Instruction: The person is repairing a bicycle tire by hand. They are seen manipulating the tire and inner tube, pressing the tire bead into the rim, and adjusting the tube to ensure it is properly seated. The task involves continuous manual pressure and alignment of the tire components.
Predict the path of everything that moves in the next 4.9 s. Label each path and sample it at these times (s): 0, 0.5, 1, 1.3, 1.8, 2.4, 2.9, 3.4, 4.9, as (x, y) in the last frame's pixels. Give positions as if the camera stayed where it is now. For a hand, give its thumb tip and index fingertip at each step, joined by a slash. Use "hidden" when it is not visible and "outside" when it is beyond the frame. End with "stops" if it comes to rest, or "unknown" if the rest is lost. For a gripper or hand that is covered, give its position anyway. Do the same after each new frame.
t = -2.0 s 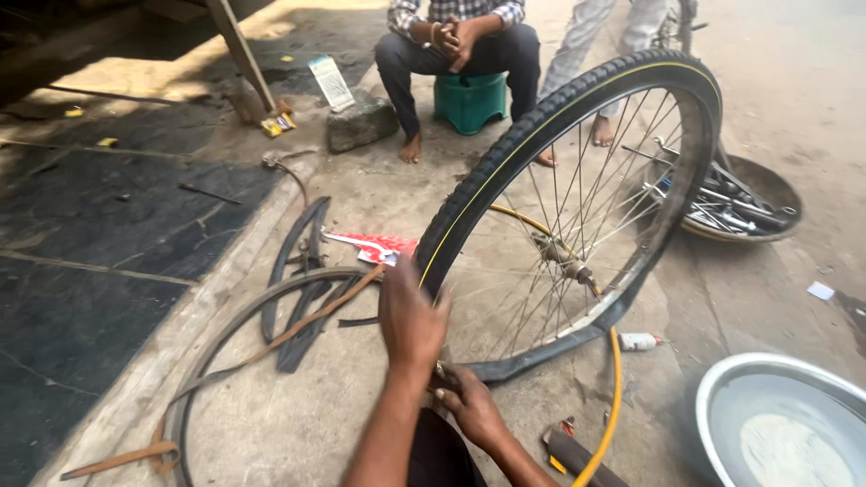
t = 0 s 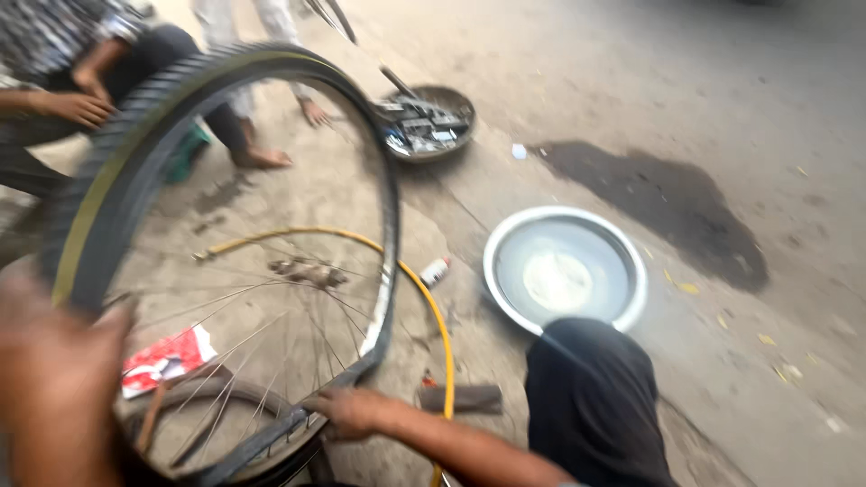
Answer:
bicycle wheel with yellow-striped tire and inner tube: (264, 264) (308, 276) (332, 247) (327, 254) (310, 239) (327, 260) (314, 263) (311, 244) (297, 259)
left hand: (132, 308)/(32, 275) (160, 457)/outside (156, 417)/(76, 433) (167, 427)/(77, 469) (144, 399)/(63, 409) (193, 431)/(129, 435) (179, 442)/(127, 449) (187, 437)/(131, 444) (158, 337)/(36, 312)
right hand: (328, 437)/(307, 397) (324, 447)/(311, 401) (328, 434)/(322, 390) (360, 415)/(357, 381) (323, 362)/(322, 337) (242, 437)/(217, 433) (215, 459)/(186, 418) (154, 431)/(134, 425) (204, 207)/(193, 201)

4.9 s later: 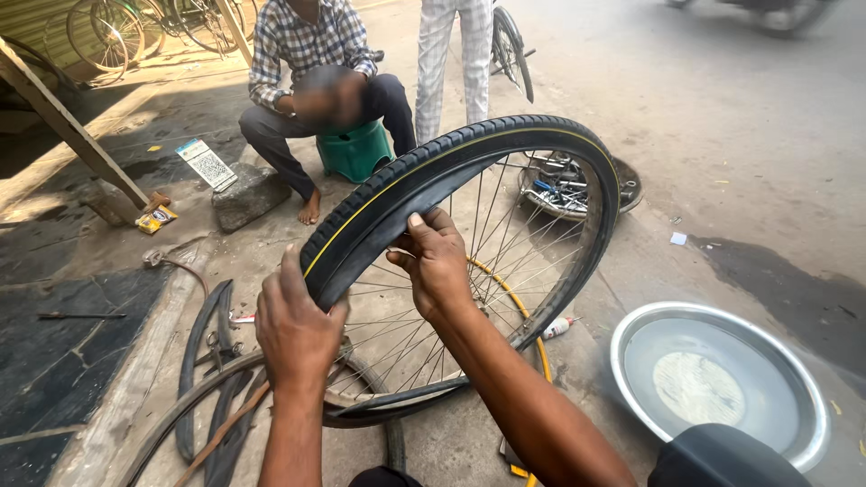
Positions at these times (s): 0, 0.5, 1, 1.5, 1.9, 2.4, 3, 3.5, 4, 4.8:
bicycle wheel with yellow-striped tire and inner tube: (463, 277) (444, 281) (435, 287) (406, 307) (414, 302) (436, 293) (430, 307) (429, 294) (431, 297) (436, 286)
left hand: (344, 304)/(288, 259) (309, 298)/(272, 280) (350, 252)/(320, 205) (328, 254)/(311, 231) (358, 265)/(313, 233) (345, 229)/(325, 210) (330, 253)/(321, 234) (338, 270)/(308, 245) (310, 260)/(297, 237) (358, 267)/(316, 231)
right hand: (413, 216)/(406, 210) (385, 242)/(367, 204) (416, 251)/(392, 205) (462, 215)/(435, 190) (462, 228)/(426, 198) (316, 360)/(318, 339) (333, 355)/(306, 327) (406, 282)/(408, 228) (431, 228)/(393, 186) (447, 211)/(423, 174)

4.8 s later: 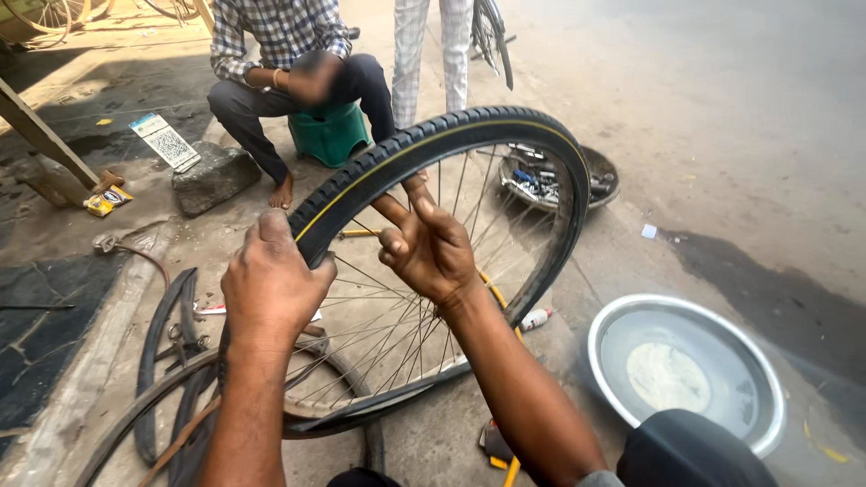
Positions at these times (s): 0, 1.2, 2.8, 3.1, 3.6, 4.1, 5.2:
bicycle wheel with yellow-striped tire and inner tube: (413, 281) (419, 277) (419, 284) (438, 288) (422, 262) (403, 250) (425, 239)
left hand: (328, 260)/(280, 222) (297, 218)/(288, 210) (328, 265)/(316, 270) (292, 340)/(220, 328) (270, 335)/(235, 321) (257, 313)/(234, 290) (272, 259)/(254, 222)
right hand: (425, 202)/(398, 161) (293, 346)/(282, 329) (386, 316)/(376, 305) (442, 432)/(441, 411) (453, 374)/(452, 358) (444, 370)/(448, 368) (434, 360)/(440, 361)

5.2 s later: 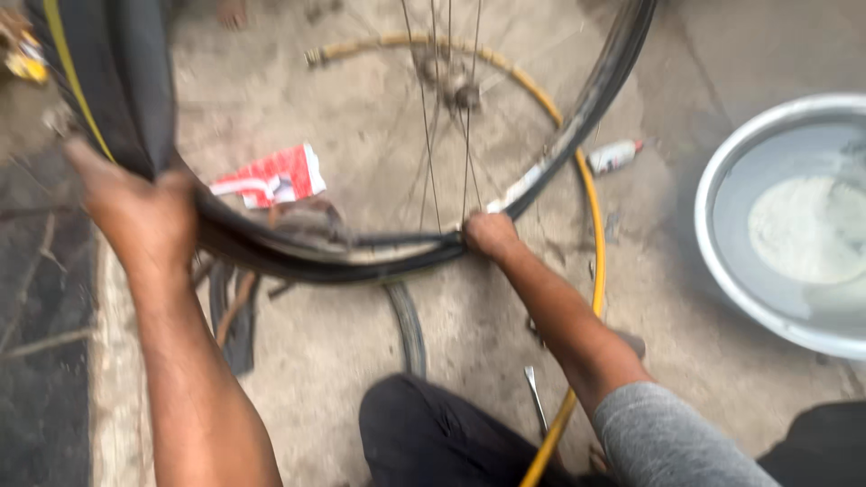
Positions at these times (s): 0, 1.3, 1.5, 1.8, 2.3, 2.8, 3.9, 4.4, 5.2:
bicycle wheel with yellow-striped tire and inner tube: (426, 70) (440, 89) (440, 83) (436, 95) (425, 100) (426, 121) (396, 162) (398, 161) (456, 254)
left hand: (162, 182)/(85, 127) (188, 184)/(78, 131) (188, 185)/(99, 139) (186, 199)/(101, 164) (204, 237)/(102, 211) (220, 283)/(140, 264) (245, 346)/(148, 334) (283, 373)/(179, 382) (233, 330)/(169, 332)
right hand: (463, 233)/(471, 232) (465, 263)/(460, 253) (432, 273)/(433, 262) (419, 286)/(422, 277) (401, 305)/(391, 286) (388, 323)/(361, 301) (305, 354)/(295, 324) (327, 382)/(308, 353) (227, 355)/(190, 319)

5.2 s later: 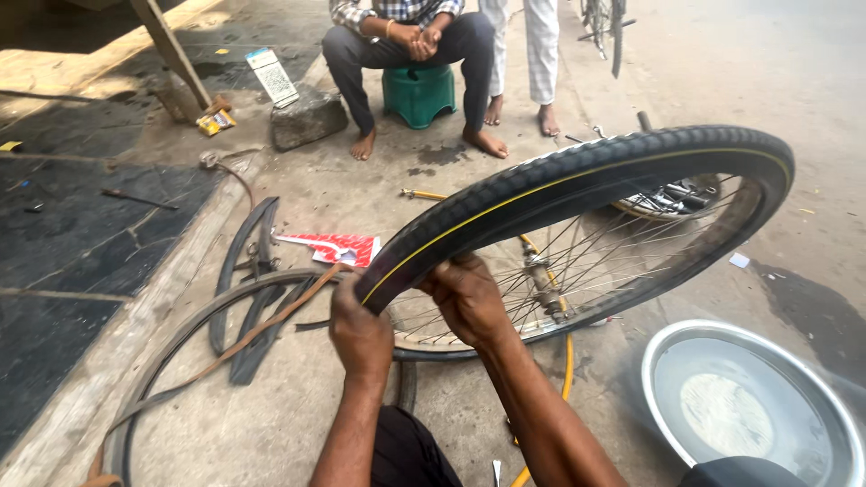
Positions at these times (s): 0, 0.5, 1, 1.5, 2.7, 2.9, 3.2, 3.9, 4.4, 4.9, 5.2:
bicycle wheel with yellow-striped tire and inner tube: (548, 264) (544, 265) (546, 238) (547, 241) (538, 258) (530, 255) (533, 267) (486, 276) (484, 256) (463, 281) (463, 273)
left hand: (373, 293)/(353, 270) (362, 287)/(337, 261) (423, 221)/(403, 159) (419, 189)/(414, 153) (468, 184)/(450, 141) (452, 189)/(434, 149) (438, 207)/(421, 162) (460, 217)/(467, 157) (429, 177)/(418, 139) (540, 190)/(493, 153) (545, 159)/(488, 124)
right hand: (438, 260)/(426, 241) (421, 284)/(392, 235) (540, 187)/(526, 167) (516, 165)/(510, 148) (591, 196)/(568, 141) (558, 198)/(540, 146) (631, 198)/(709, 151) (621, 237)/(616, 188) (634, 195)/(680, 155) (601, 248)/(605, 204) (599, 203)/(636, 156)

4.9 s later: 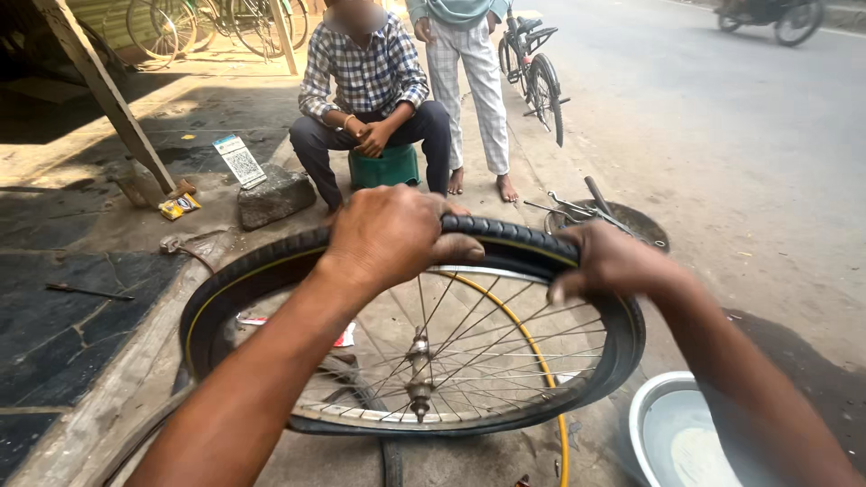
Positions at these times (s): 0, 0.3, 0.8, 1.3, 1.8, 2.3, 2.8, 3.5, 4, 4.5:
bicycle wheel with yellow-striped tire and inner tube: (419, 345) (421, 337) (453, 337) (491, 325) (478, 335) (475, 321) (484, 323) (477, 326) (480, 328) (467, 338)
left hand: (479, 256)/(436, 226) (481, 228)/(429, 201) (543, 244)/(486, 218) (493, 254)/(484, 200) (457, 236)/(455, 206) (507, 208)/(509, 191) (465, 217)/(466, 195) (465, 226)/(469, 182) (453, 239)/(446, 207) (429, 268)/(412, 223)
right hand: (543, 303)/(544, 262) (540, 261)/(565, 218) (617, 295)/(648, 296) (504, 241)/(530, 192) (593, 273)/(558, 255) (569, 237)/(559, 230) (560, 239)/(549, 222) (562, 261)/(546, 247) (553, 246)/(538, 233) (557, 285)/(558, 270)

